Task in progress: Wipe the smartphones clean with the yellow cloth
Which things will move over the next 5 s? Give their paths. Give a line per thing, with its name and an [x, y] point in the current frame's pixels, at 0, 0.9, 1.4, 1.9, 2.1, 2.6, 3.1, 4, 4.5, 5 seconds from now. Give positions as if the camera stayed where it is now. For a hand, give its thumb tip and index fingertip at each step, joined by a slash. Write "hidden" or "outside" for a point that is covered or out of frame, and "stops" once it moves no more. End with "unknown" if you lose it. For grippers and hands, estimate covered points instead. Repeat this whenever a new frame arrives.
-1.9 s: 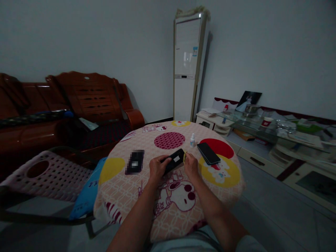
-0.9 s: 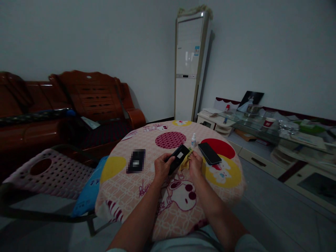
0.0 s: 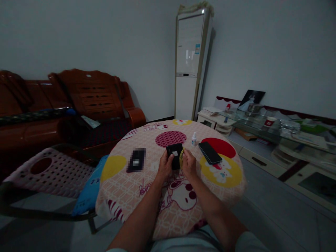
black smartphone: [175, 156] [168, 153] [173, 156] [163, 152] [167, 152] [181, 161] [178, 160] [178, 163] [179, 167] [178, 163]
yellow cloth: [182, 157] [178, 158] [180, 156] [181, 164] [184, 169] [187, 170] [190, 158] [181, 155] [183, 151] [184, 150]
left hand: [174, 154]/[174, 150] [166, 151]/[165, 149] [172, 154]/[173, 150] [158, 149]/[157, 146] [162, 150]/[162, 146] [177, 161]/[178, 153] [174, 154]/[182, 157] [172, 155]/[183, 158] [174, 155]/[185, 162] [172, 154]/[184, 158]
right hand: [184, 154]/[180, 155] [180, 156]/[175, 158] [183, 154]/[177, 152] [182, 160]/[179, 163] [184, 156]/[182, 159] [186, 155]/[185, 155] [188, 153]/[188, 151] [181, 157]/[178, 159] [184, 154]/[179, 153] [186, 155]/[182, 147]

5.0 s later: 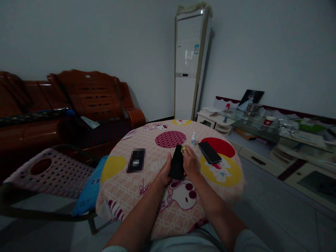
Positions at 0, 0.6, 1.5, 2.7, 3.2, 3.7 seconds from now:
black smartphone: [177, 163] [171, 158] [174, 161] [173, 158] [178, 166] [176, 160]
yellow cloth: [183, 150] [176, 156] [184, 155] [182, 157] [184, 153] [171, 161]
left hand: [171, 154]/[183, 158] [162, 154]/[173, 154] [169, 155]/[181, 158] [165, 152]/[178, 157] [171, 154]/[184, 161] [165, 153]/[178, 159]
right hand: [185, 155]/[182, 147] [180, 162]/[173, 160] [188, 155]/[182, 152] [184, 159]/[178, 157] [184, 155]/[180, 154] [173, 165]/[169, 167]

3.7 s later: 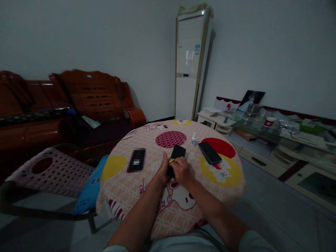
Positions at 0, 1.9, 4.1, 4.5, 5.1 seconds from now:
black smartphone: [176, 160] [169, 155] [210, 152] stops
yellow cloth: [172, 161] [184, 174] hidden [218, 169] [216, 169]
left hand: [165, 153]/[178, 159] [164, 153]/[168, 152] [173, 155]/[177, 157] [171, 155]/[173, 156] [142, 156]/[137, 152]
right hand: [173, 165]/[170, 166] [181, 159]/[182, 165] unknown

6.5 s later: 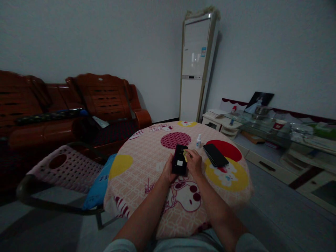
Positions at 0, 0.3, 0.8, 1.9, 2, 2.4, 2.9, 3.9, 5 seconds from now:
dark purple smartphone: [180, 160] [181, 161] [183, 163] [184, 167] [184, 167] [184, 166] stops
left hand: [173, 153]/[181, 153] [174, 154]/[182, 154] [178, 156]/[184, 158] [183, 158]/[186, 160] [184, 158]/[187, 160] [182, 158]/[188, 161] [179, 156]/[187, 160] stops
right hand: [187, 153]/[183, 150] [187, 155]/[183, 152] [188, 155]/[183, 153] [188, 155]/[183, 154] [188, 154]/[184, 154] [192, 152]/[188, 152] [193, 153]/[189, 154] [191, 154]/[188, 154] [191, 154]/[187, 156]

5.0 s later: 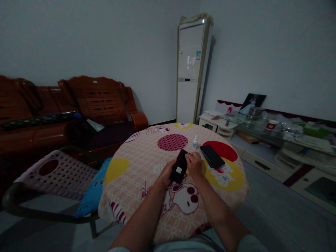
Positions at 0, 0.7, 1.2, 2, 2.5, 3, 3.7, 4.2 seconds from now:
yellow cloth: [187, 156] [186, 157] [186, 157] [188, 155] [190, 154] [183, 156] [189, 154] [177, 161]
left hand: [178, 159]/[182, 162] [178, 159]/[182, 162] [178, 159]/[182, 162] [177, 159]/[183, 162] [177, 159]/[183, 163] [178, 159]/[181, 159] [177, 158]/[183, 162] [169, 156]/[176, 157]
right hand: [188, 156]/[185, 158] [188, 157]/[185, 159] [187, 157]/[184, 159] [192, 154]/[188, 153] [191, 154]/[188, 153] [184, 159]/[179, 157] [191, 154]/[187, 154] [178, 162]/[174, 163]

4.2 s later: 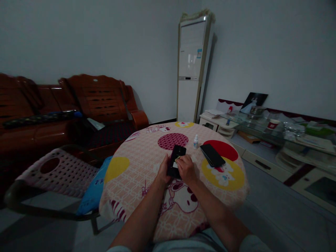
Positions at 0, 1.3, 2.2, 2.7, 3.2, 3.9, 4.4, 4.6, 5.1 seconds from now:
dark purple smartphone: [176, 162] [177, 160] [171, 158] [178, 163] [175, 161] [177, 161] [178, 163] [180, 167] [181, 167]
yellow cloth: [177, 160] hidden [177, 163] [187, 154] [179, 161] [181, 168] [184, 173] [184, 176] [189, 170]
left hand: [169, 155]/[177, 156] [166, 154]/[176, 159] [166, 154]/[174, 154] [173, 156]/[180, 159] [171, 155]/[176, 157] [170, 155]/[177, 158] [171, 155]/[180, 159] [175, 155]/[184, 158] [176, 156]/[186, 160]
right hand: [178, 161]/[175, 162] [170, 168]/[169, 172] [177, 164]/[174, 166] [187, 155]/[184, 155] [179, 163]/[176, 164] [174, 165]/[171, 165] [175, 163]/[173, 164] [182, 157]/[178, 158] [190, 153]/[187, 154]

